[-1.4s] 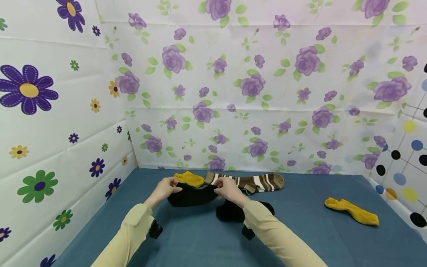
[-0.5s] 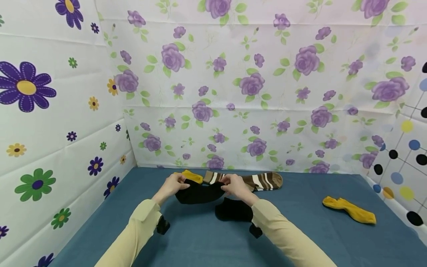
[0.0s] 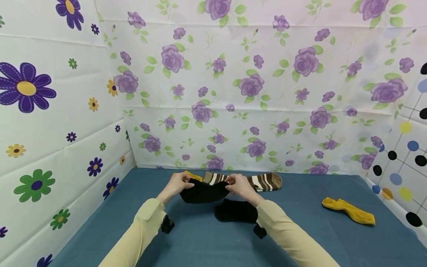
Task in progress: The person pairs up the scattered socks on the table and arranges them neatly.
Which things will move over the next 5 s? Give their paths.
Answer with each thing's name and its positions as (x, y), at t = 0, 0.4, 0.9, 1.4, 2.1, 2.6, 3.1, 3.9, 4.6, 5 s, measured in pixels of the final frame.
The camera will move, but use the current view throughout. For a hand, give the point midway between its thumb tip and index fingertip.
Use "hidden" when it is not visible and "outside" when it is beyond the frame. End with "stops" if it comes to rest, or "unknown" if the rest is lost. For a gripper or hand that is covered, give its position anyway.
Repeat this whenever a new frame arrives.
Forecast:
black ankle sock: (204, 192) (209, 192) (215, 191) (220, 190) (225, 190) (229, 192) (233, 194) (240, 201) (243, 206) (243, 208)
left hand: (190, 181) (196, 180) (201, 180) (205, 179) (209, 179) (212, 180) (217, 184) (223, 190) (224, 196) (225, 196)
right hand: (223, 183) (227, 183) (234, 182) (239, 182) (244, 183) (248, 184) (254, 188) (261, 197) (262, 203) (263, 205)

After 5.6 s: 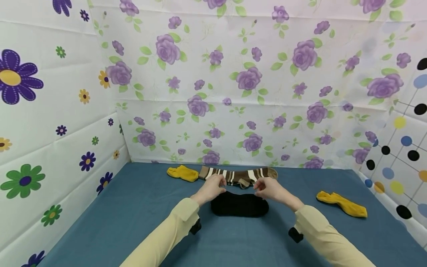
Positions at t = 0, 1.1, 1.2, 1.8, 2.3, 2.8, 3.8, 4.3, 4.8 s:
left hand: (223, 187) (225, 205) (225, 205) (226, 201) (226, 199) (226, 199) (227, 198) (228, 198) (243, 193)
right hand: (252, 191) (247, 206) (247, 207) (247, 203) (247, 200) (248, 200) (249, 198) (257, 193) (276, 187)

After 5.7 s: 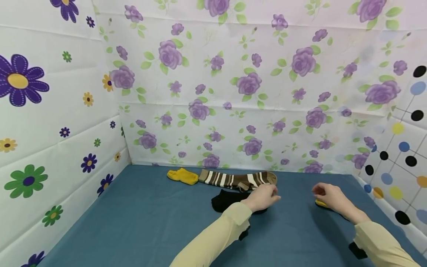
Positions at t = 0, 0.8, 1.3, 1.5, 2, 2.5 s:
yellow ankle sock: (321, 203) (321, 203) (332, 202) (336, 201) (337, 205) (339, 204)
left hand: (275, 194) (298, 203) (305, 213) (306, 215) (311, 213) (313, 215)
right hand: (308, 193) (333, 199) unknown

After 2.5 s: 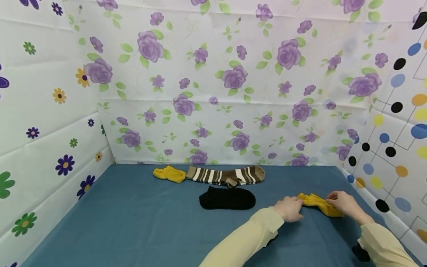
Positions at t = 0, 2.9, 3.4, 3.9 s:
yellow ankle sock: (320, 204) (313, 213) (309, 215) (305, 216)
left hand: (300, 208) (286, 207) (287, 205) (283, 205)

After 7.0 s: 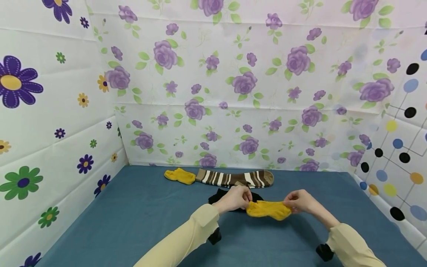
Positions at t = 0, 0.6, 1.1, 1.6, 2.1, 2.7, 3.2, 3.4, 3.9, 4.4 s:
yellow ankle sock: (269, 210) (254, 212) (244, 217) (236, 222) (233, 221) (229, 220) stops
left hand: (246, 202) (234, 205) (225, 208) (219, 213) (218, 215) (214, 205) (207, 194) (202, 191) (188, 183) (176, 178)
right hand: (279, 202) (267, 205) (259, 208) (253, 212) (251, 213) (253, 208) (249, 202) (245, 199) (230, 195) (217, 189)

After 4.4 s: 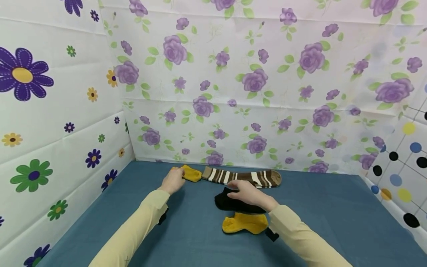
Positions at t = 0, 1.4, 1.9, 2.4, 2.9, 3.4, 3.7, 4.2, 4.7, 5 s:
yellow ankle sock: (189, 174) (189, 173) (189, 173) (189, 172) (189, 176) (189, 179) (189, 182) stops
left hand: (183, 176) (181, 176) (180, 177) (179, 177) (178, 180) (178, 184) (179, 187) (179, 187) (173, 180) (172, 181)
right hand: (224, 188) (193, 183) (193, 183) (190, 185) (190, 187) (192, 192) (193, 192) (194, 188) (200, 185) (200, 187)

